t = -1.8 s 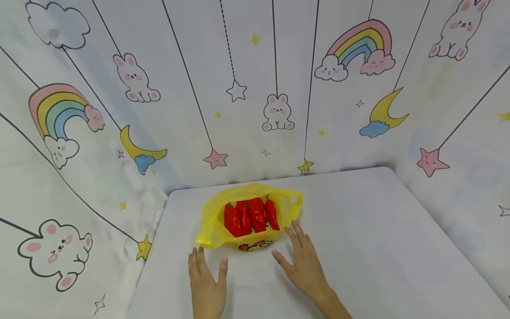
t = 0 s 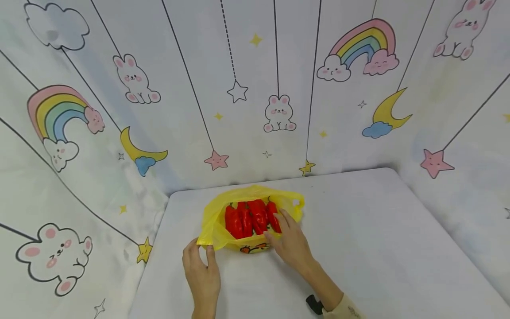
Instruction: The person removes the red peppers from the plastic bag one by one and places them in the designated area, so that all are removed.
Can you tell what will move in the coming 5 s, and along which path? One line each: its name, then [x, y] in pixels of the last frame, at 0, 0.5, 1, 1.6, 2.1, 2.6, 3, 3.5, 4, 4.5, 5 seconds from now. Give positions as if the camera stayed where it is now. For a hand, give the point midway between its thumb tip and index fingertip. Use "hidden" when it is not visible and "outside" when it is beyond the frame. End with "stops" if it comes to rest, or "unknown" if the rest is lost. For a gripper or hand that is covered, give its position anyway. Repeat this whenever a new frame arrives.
red pepper: [258, 216] [258, 216] [258, 216] [258, 216] [257, 212] [258, 211] [259, 211] [260, 211] [263, 211] [265, 211] [270, 214]
left hand: [206, 243] [208, 243] [213, 240] [214, 239] stops
right hand: [271, 225] [266, 217] [263, 213] [260, 214] [259, 214] [260, 215] [261, 214] [264, 215] [266, 216] [271, 218] [275, 221]

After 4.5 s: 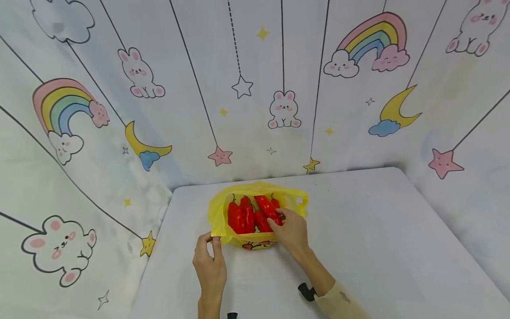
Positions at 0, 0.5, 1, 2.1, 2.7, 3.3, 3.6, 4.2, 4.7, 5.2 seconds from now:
red pepper: [268, 209] [273, 212] [279, 215] [296, 215] [311, 213] [321, 213] [328, 213] [341, 208] [346, 203] [353, 203]
right hand: [274, 216] [278, 219] [283, 222] [300, 222] [314, 221] [325, 221] [333, 219] [346, 215] [352, 210] [360, 209]

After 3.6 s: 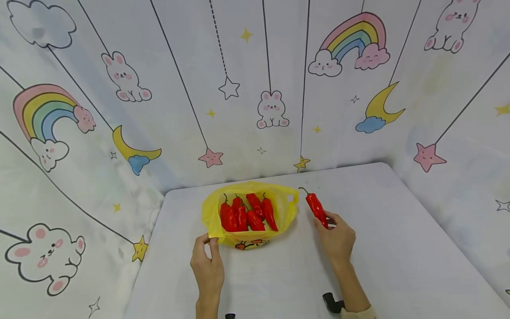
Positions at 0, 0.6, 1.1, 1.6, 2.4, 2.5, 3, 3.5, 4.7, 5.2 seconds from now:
red pepper: [316, 209] [329, 204] [333, 199] [340, 198] [347, 201] [347, 201] [348, 201] [347, 201] stops
right hand: [322, 216] [335, 211] [341, 205] [348, 205] [356, 210] [357, 210] [356, 209] [356, 207] [331, 188] [308, 196]

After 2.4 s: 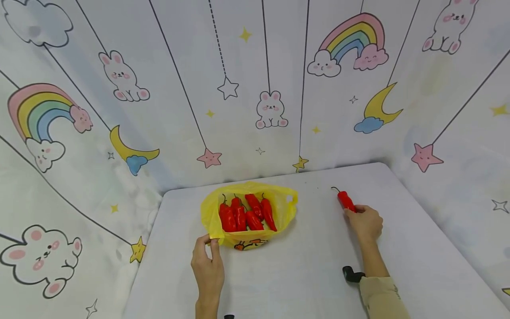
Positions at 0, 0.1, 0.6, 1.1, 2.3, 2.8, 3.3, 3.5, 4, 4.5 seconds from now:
right hand: [355, 210] [355, 209] [355, 209] [355, 206] [330, 188] [308, 196] [291, 202] [285, 205] [276, 212] [272, 216]

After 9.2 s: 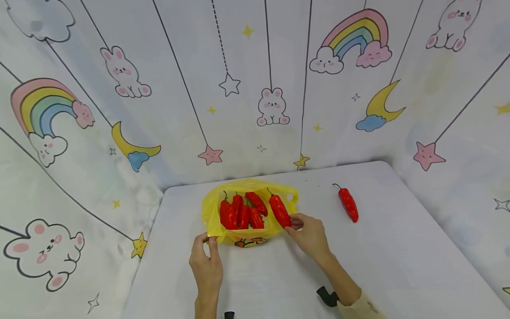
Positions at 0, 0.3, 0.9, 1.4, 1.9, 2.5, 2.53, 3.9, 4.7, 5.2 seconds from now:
red pepper: [280, 211] [284, 210] [299, 205] [313, 201] [321, 199] [325, 200] [326, 200] [339, 205] stops
right hand: [289, 224] [292, 224] [306, 220] [318, 214] [326, 212] [330, 212] [331, 212] [346, 216] [349, 217] [351, 215]

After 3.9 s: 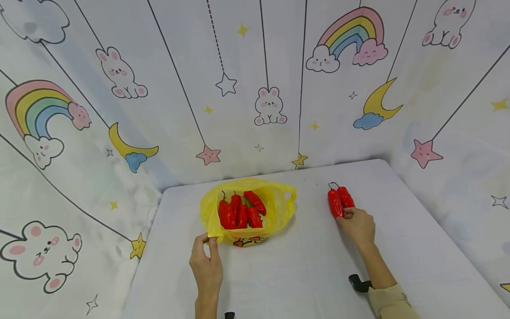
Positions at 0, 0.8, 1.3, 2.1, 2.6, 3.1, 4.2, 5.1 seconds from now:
right hand: [345, 215] [347, 216] [350, 214] [337, 204] [323, 202] [303, 205] [271, 217] [263, 227]

